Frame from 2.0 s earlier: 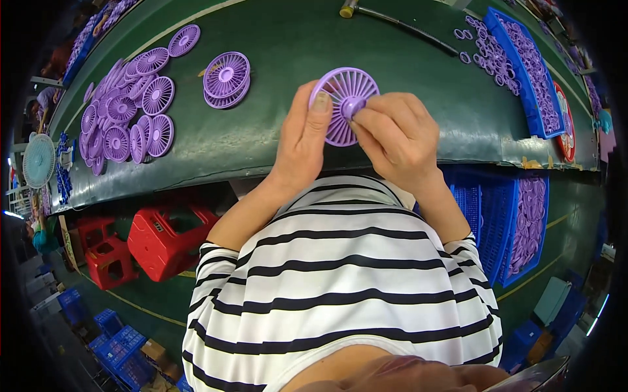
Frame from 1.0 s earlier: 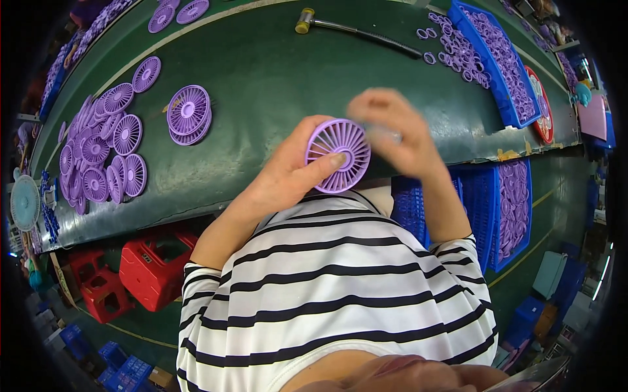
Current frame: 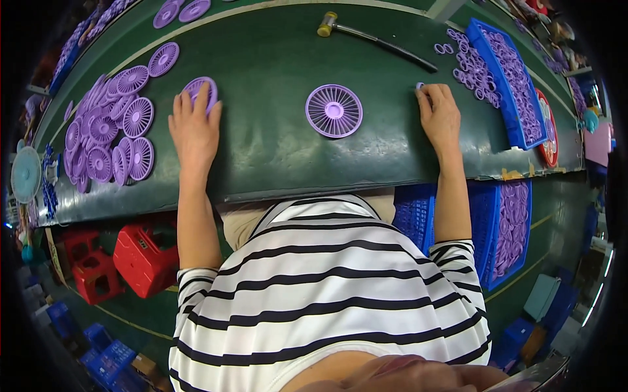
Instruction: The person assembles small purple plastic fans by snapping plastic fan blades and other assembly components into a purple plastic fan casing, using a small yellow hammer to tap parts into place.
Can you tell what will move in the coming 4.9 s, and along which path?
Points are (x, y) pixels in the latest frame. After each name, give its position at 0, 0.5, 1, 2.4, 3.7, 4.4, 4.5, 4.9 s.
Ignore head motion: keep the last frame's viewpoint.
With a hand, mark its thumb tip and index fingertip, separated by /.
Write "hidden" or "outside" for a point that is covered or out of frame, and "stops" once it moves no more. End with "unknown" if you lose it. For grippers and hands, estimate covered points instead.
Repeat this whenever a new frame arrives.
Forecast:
purple fan grille: (200, 94) (287, 100) (312, 112) (288, 104) stops
purple fan grille: (201, 115) (201, 115) (201, 115) (192, 109) (299, 139) (241, 103) (246, 103) (239, 107)
small purple plastic ring: (420, 87) (351, 120) (317, 114) hidden hidden hidden hidden hidden
left hand: (217, 105)/(202, 85) (256, 96)/(270, 90) (309, 124)/(299, 97) (222, 112)/(203, 89) (283, 129)/(293, 110) (253, 115)/(249, 91) (260, 117)/(255, 91) (125, 148)/(110, 166)
right hand: (420, 92)/(424, 93) (353, 129)/(359, 125) (326, 137)/(323, 121) (408, 68)/(413, 66) (309, 152)/(308, 125) (461, 80)/(467, 84) (463, 80)/(469, 87) (467, 83)/(472, 89)

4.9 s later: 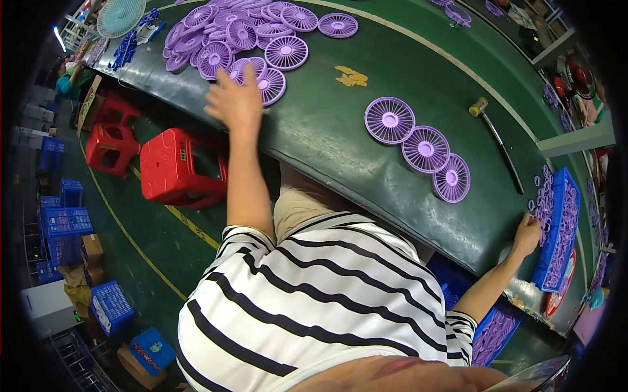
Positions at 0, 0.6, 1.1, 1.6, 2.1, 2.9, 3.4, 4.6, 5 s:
purple fan grille: (240, 73) (233, 70) (338, 78) (436, 160) (434, 174) (350, 100) stops
purple fan grille: (254, 71) (254, 71) (254, 71) (254, 71) (254, 71) (254, 71) (251, 73) (448, 164) (446, 197)
small purple plastic ring: hidden (511, 195) (483, 194) (436, 165) hidden hidden hidden hidden hidden
small purple plastic ring: hidden hidden hidden hidden hidden (525, 203) (521, 204) (449, 169) hidden
left hand: (255, 67)/(224, 70) (254, 68)/(212, 60) (328, 80)/(321, 75) (421, 156)/(425, 148) (427, 170)/(436, 146) (356, 115)/(362, 98) (259, 66)/(225, 69) (435, 172)/(437, 156) (446, 196)/(456, 171)
right hand: (530, 213)/(531, 219) (505, 199)/(508, 200) (474, 200)/(483, 199) (432, 177)/(440, 177) (431, 184)/(442, 167) (526, 201)/(525, 206) (519, 202)/(522, 209) (442, 180)/(451, 180) (447, 202)/(455, 187)

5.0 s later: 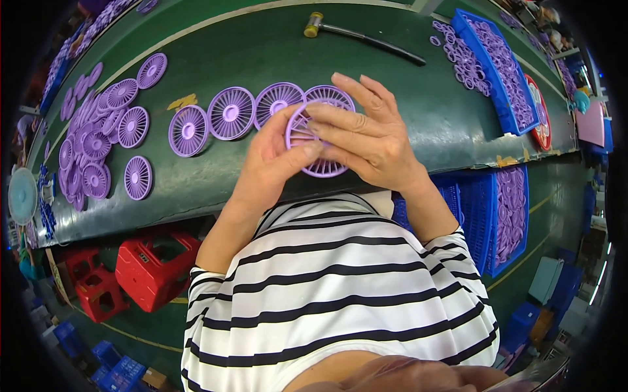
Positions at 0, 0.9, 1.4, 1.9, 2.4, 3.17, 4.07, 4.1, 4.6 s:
purple fan grille: (320, 140) (388, 119) stops
purple fan grille: (138, 177) (138, 177) (139, 185) (250, 110) (297, 105) (194, 128) (165, 155) stops
small purple plastic ring: hidden (461, 81) (446, 78) (362, 92) (303, 108) hidden hidden hidden hidden
left hand: (315, 141)/(313, 107) (375, 131)/(385, 103) (141, 171)/(116, 187) (212, 109)/(225, 108) (290, 115)/(284, 111) (202, 131)/(184, 115) (141, 119)/(111, 130) (139, 119)/(107, 129) (140, 124)/(129, 126)
right hand: (328, 143)/(321, 124) (460, 71)/(465, 78) (446, 77)/(450, 80) (359, 108)/(369, 103) (304, 117)/(314, 113) (421, 58)/(434, 51) (451, 61)/(454, 68) (450, 60)/(454, 66) (435, 71)/(441, 71)

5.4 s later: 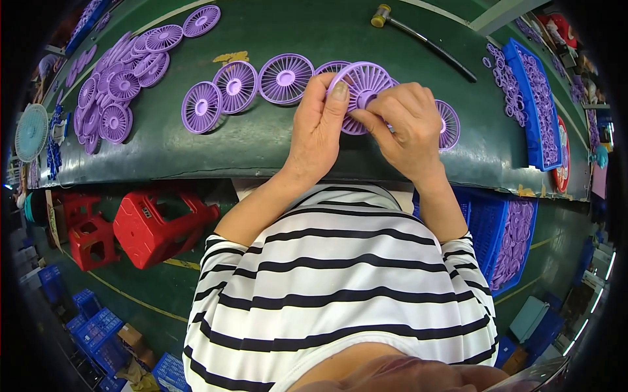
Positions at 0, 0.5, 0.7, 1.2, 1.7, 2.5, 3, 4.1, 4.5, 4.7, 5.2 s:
purple fan grille: (362, 98) (371, 125) (373, 129) (362, 121) (358, 149) (366, 157) (367, 141) (167, 115) stops
small yellow-headed hammer: (427, 41) (427, 41) (427, 41) (427, 41) (427, 41) (427, 41) (427, 41) (484, 107) (508, 174) (469, 167) (474, 164)
left hand: (343, 87)/(351, 84) (364, 102)/(370, 96) (374, 119)/(373, 99) (369, 118)/(366, 97) (371, 136)/(372, 117) (382, 152)/(378, 127) (372, 154)/(365, 118) (300, 105)/(295, 77) (436, 147)/(453, 89) (437, 145)/(451, 83) (420, 141)/(442, 70)
right hand: (358, 115)/(375, 112) (369, 133)/(372, 110) (380, 128)/(369, 114) (379, 127)/(372, 106) (373, 161)/(371, 139) (385, 157)/(381, 139) (376, 142)/(377, 114) (488, 147)/(479, 143) (491, 222)/(497, 197) (475, 218)/(482, 193) (473, 213)/(478, 190)

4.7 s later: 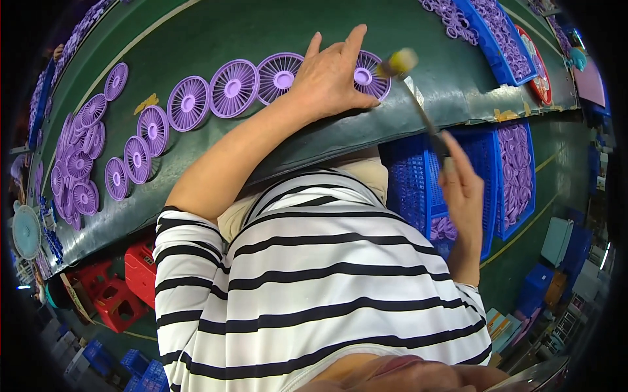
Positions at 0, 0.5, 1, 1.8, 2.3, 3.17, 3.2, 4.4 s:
purple fan grille: (283, 79) (283, 79) (292, 80) (313, 76) (304, 77) (328, 54) stops
purple fan grille: (234, 88) (234, 88) (234, 88) (234, 88) (234, 88) (265, 93) (266, 92) (304, 20)
purple fan grille: (188, 103) (188, 103) (188, 103) (188, 103) (188, 103) (188, 103) (188, 103) (231, 104)
purple fan grille: (364, 76) (362, 78) (363, 77) (469, 86) stops
small yellow-headed hammer: (420, 110) (423, 104) (397, 100) (346, 97) (345, 89) (323, 71) (300, 89) (254, 101)
left hand: (372, 100)/(359, 27) (345, 104)/(332, 17) (296, 108)/(285, 30) (320, 101)/(289, 23) (304, 105)/(280, 26) (279, 117)/(239, 43) (280, 117)/(242, 42) (197, 136)/(145, 84)
right hand: (447, 165)/(445, 134) (441, 160)/(438, 131) (431, 148)/(427, 121) (394, 132)/(389, 106) (394, 131)/(389, 108) (368, 125)/(357, 99) (360, 125)/(349, 101) (323, 119)/(306, 96)

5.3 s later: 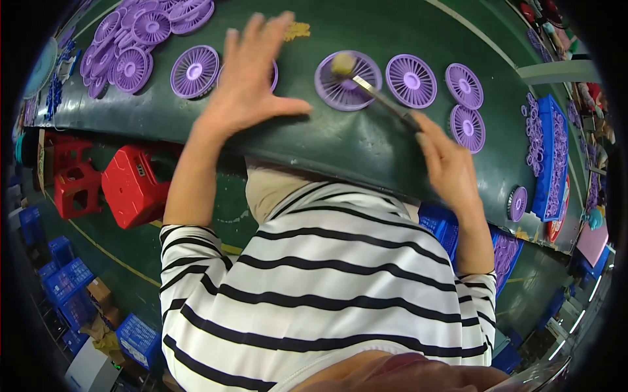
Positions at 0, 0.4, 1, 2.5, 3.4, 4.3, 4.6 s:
purple fan grille: (348, 80) (375, 63) (375, 63) (375, 63) hidden hidden hidden
purple fan grille: (251, 76) (285, 88) (313, 62) (325, 40) hidden hidden hidden
purple fan grille: (194, 72) (194, 72) (194, 72) (313, 67) hidden hidden hidden
purple fan grille: outside outside outside outside hidden (310, 67) (361, 70)
small yellow-headed hammer: (381, 98) (348, 97) (359, 75) (508, 167) (456, 46) (479, 81) (479, 81)
left hand: (302, 102)/(285, 19) (302, 116)/(269, 36) (245, 86)/(184, 40) (320, 107)/(312, 39) outside (289, 60)/(279, 54) (320, 61)/(322, 65)
right hand: (421, 135)/(416, 113) (400, 140)/(391, 113) (405, 119)/(398, 96) (489, 191)/(498, 196) (460, 63)/(474, 73) (465, 118)/(469, 119) (465, 127)/(472, 126)

